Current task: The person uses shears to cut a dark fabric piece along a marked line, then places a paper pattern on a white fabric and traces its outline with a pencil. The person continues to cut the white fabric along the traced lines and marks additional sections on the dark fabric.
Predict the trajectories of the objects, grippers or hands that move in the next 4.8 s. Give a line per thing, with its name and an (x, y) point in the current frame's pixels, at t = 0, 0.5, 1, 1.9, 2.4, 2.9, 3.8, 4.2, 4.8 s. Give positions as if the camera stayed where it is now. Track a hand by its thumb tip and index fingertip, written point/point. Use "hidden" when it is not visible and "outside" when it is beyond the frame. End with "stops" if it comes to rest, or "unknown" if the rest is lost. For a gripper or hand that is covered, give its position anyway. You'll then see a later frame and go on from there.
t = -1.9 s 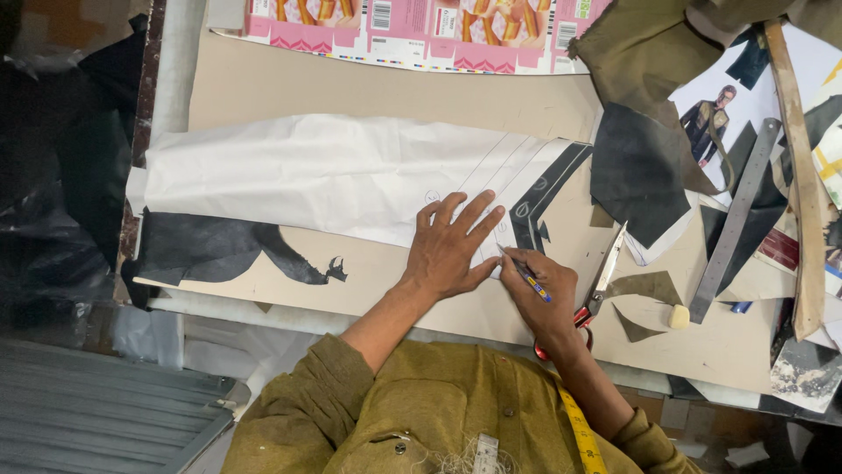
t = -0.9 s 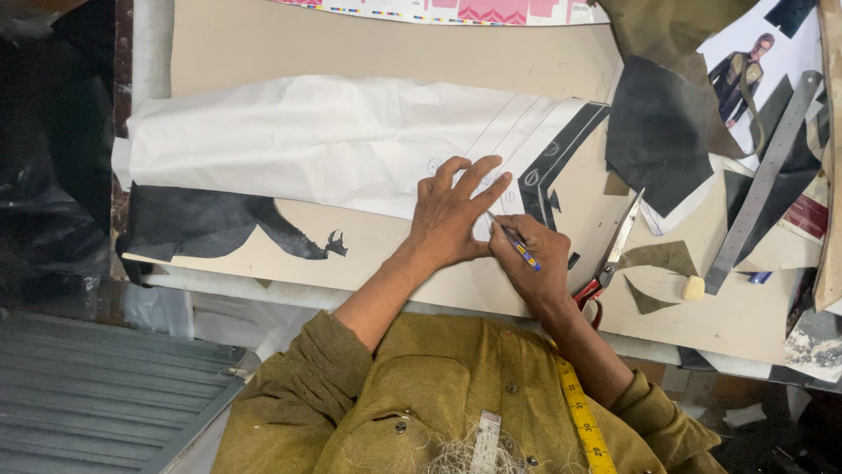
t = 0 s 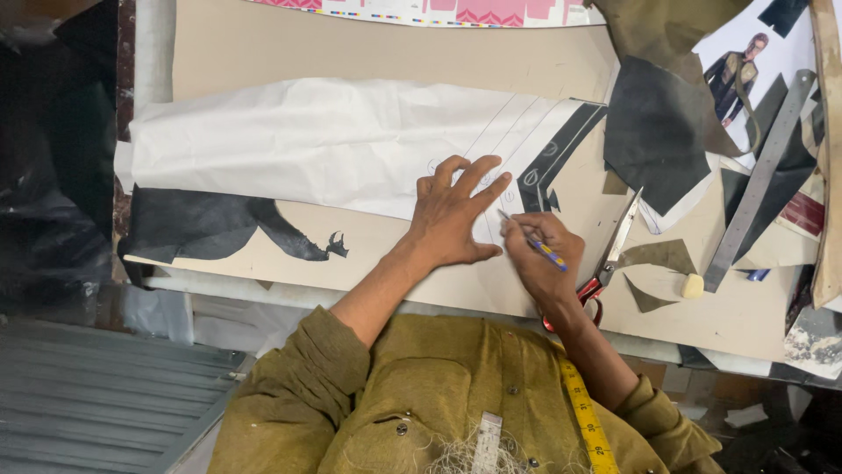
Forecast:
blue and yellow pen: (539, 245) (500, 257) (495, 263) (543, 263) (640, 273) outside hidden hidden hidden
white chevron paper strip: (521, 161) (521, 161) (521, 161) (521, 161) (565, 183) outside hidden hidden hidden
left hand: (489, 250)/(508, 181) (434, 211)/(506, 189) (433, 217)/(506, 185) (431, 218)/(504, 183) (438, 229)/(478, 186) (484, 256)/(489, 231) (550, 250)/(552, 247) unknown
right hand: (512, 225)/(511, 220) (476, 244)/(481, 238) (471, 252)/(476, 242) (515, 233)/(516, 230) (623, 243)/(630, 240) outside (572, 278)/(586, 279) unknown

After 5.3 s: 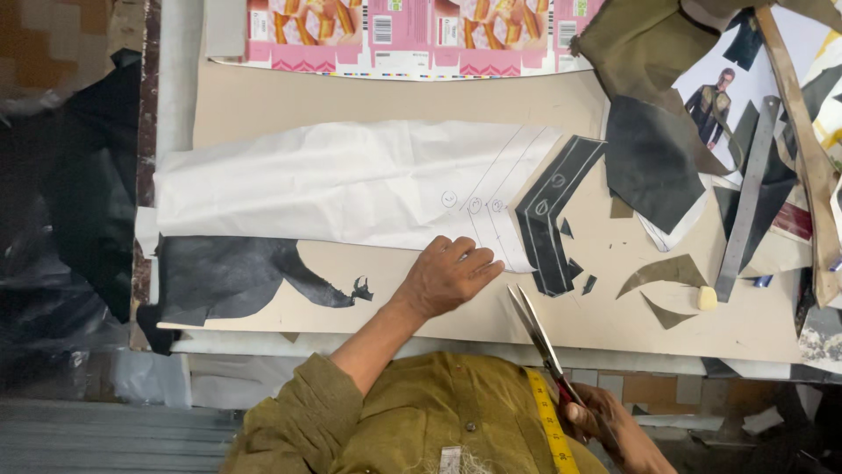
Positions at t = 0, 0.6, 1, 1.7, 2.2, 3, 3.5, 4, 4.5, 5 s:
large white paper sleeve pattern: (355, 184) (362, 195) (361, 196) (363, 197) (364, 199) (363, 201) (356, 203) (359, 190) stops
red-handled shears: (553, 366) (544, 369) (544, 367) (542, 368) (538, 351) (531, 332) (531, 333) (627, 286) stops
thin silver marking pen: hidden hidden hidden hidden hidden hidden hidden (702, 373) (689, 336) (576, 312)
left hand: (487, 267)/(499, 263) (495, 294)/(505, 291) (496, 295)/(504, 291) (493, 295)/(504, 293) (492, 297)/(508, 294) (494, 299)/(509, 293) (488, 295)/(503, 288) (535, 283)/(539, 273) (543, 299)/(548, 263) (551, 303)/(550, 260)
right hand: (561, 398)/(564, 418) (542, 396)/(545, 412) (541, 396)/(548, 417) (538, 399)/(548, 421) (532, 380)/(539, 401) (524, 365)/(534, 384) (524, 378)/(541, 394) (680, 347)/(682, 338) (665, 304)/(678, 310) (560, 297)/(560, 283)

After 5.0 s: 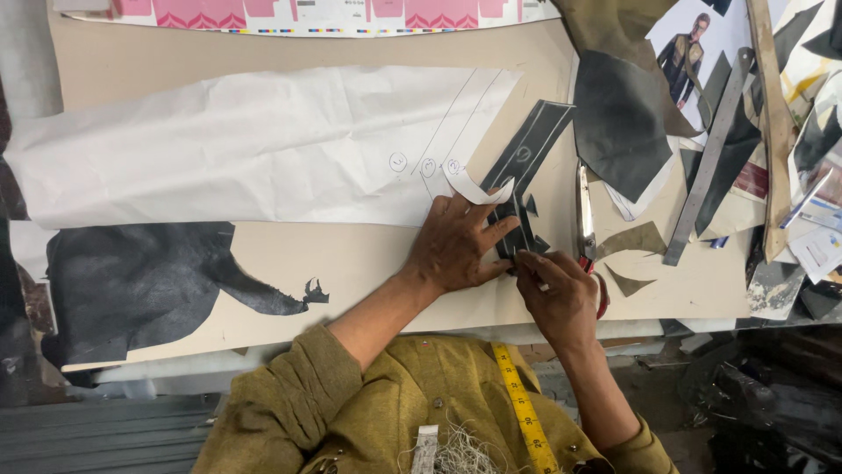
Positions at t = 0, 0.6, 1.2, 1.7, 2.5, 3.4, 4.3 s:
large white paper sleeve pattern: (270, 147) (270, 147) (298, 143) (359, 79) (343, 67) (329, 54) (329, 54)
red-handled shears: (587, 244) (587, 244) (605, 255) (593, 257) (494, 307) (466, 289) (452, 280)
ragged black leather scrap: (138, 283) (138, 283) (138, 283) (126, 259) (152, 244) stops
thin silver marking pen: (537, 279) (534, 258) hidden hidden hidden hidden hidden
left hand: (511, 269)/(511, 221) (516, 267)/(515, 220) (469, 243)/(459, 205) (339, 217)/(365, 225) (371, 216)/(360, 158) (366, 206)/(355, 146) (340, 199)/(338, 137)
right hand: (520, 262)/(520, 248) (538, 254)/(524, 249) (595, 296)/(607, 291) (571, 306)/(598, 300) (524, 334)/(536, 342) (485, 317)/(513, 331) (466, 302)/(497, 315)

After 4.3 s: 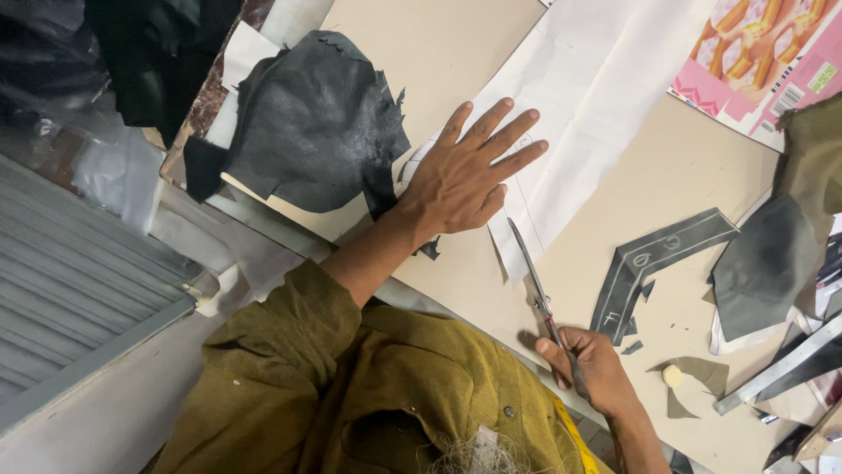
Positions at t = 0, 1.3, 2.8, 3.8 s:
red-handled shears: (546, 313) (536, 268) (779, 462) (742, 454)
black chevron leather piece with white markings: (637, 261) (637, 261) (637, 261) (614, 289)
white chevron paper strip: hidden hidden (459, 207) (465, 178)
left hand: (498, 189)/(541, 140) (483, 179)/(506, 81) (462, 192)/(477, 166) (465, 160)/(461, 145)
right hand: (538, 338)/(553, 365) (524, 293)/(543, 322) (733, 464)/outside (603, 318)/(603, 292)

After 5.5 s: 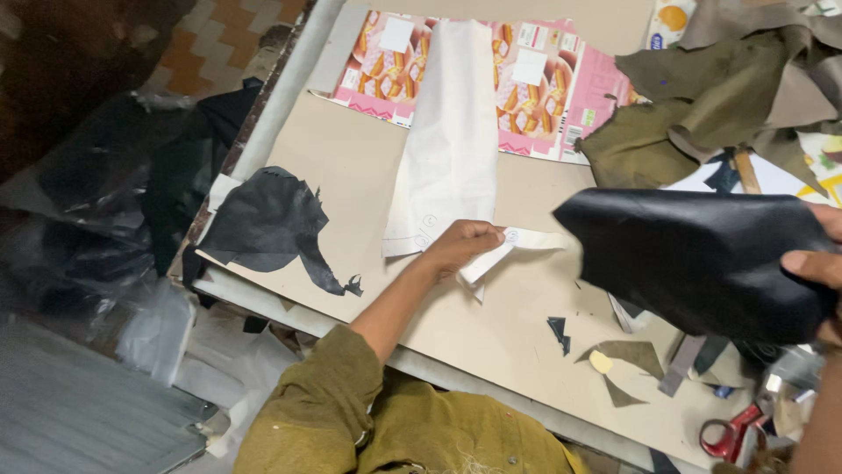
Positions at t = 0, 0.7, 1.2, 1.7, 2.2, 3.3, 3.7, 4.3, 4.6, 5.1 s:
white chevron paper strip: (510, 241) (452, 231) (500, 273) (511, 264) (513, 257) stops
angular black leather piece: (697, 261) (498, 294) (495, 275) stops
thin silver marking pen: hidden hidden hidden (530, 302) (537, 317) (537, 322) (537, 321) (551, 323) (548, 337) (539, 342)
left hand: (501, 237)/(504, 245) (442, 236)/(447, 240) (491, 265)/(485, 264) (493, 284)/(504, 271) (507, 306)/(516, 265) (509, 312)/(519, 256) stops
right hand: (796, 278)/(785, 227) (547, 273)/(554, 252) (514, 305)/(522, 282) (511, 300)/(525, 299) (516, 314)/(531, 312) (519, 322)/(527, 303) (522, 321)/(527, 302) (537, 321)/(540, 305) (536, 331)/(533, 320) (534, 341)/(522, 328)

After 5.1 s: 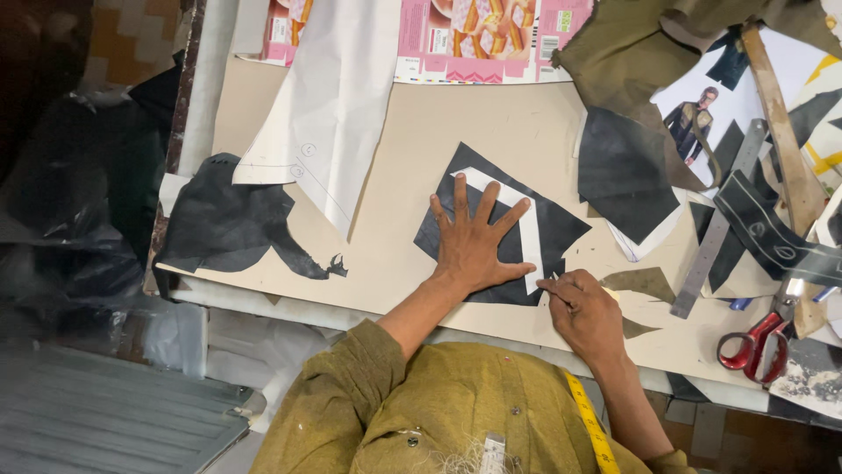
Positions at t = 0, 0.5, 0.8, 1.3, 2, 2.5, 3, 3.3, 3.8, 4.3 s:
white chevron paper strip: hidden hidden outside outside outside hidden hidden hidden (513, 194) (493, 203)
rounded dark gray leather piece: (624, 172) (624, 172) (624, 172) (624, 172) (624, 172) (815, 130) (781, 105) stops
thin silver marking pen: (560, 296) (559, 296) (630, 292) hidden hidden hidden hidden hidden hidden hidden
left hand: (530, 272)/(527, 204) (529, 273)/(521, 211) (525, 274)/(517, 215) (517, 279)/(509, 219) (510, 289)/(507, 232) (504, 287)/(502, 230) (499, 287)/(494, 228) (500, 282)/(489, 223) stops
right hand: (555, 296)/(540, 285) (554, 295)/(540, 285) (616, 287)/(613, 273) (705, 173)/(705, 153) (632, 223)/(660, 221) (833, 180)/outside (841, 256)/(827, 232) (778, 186)/(774, 170) (526, 186)/(539, 200) (505, 201)/(522, 221)

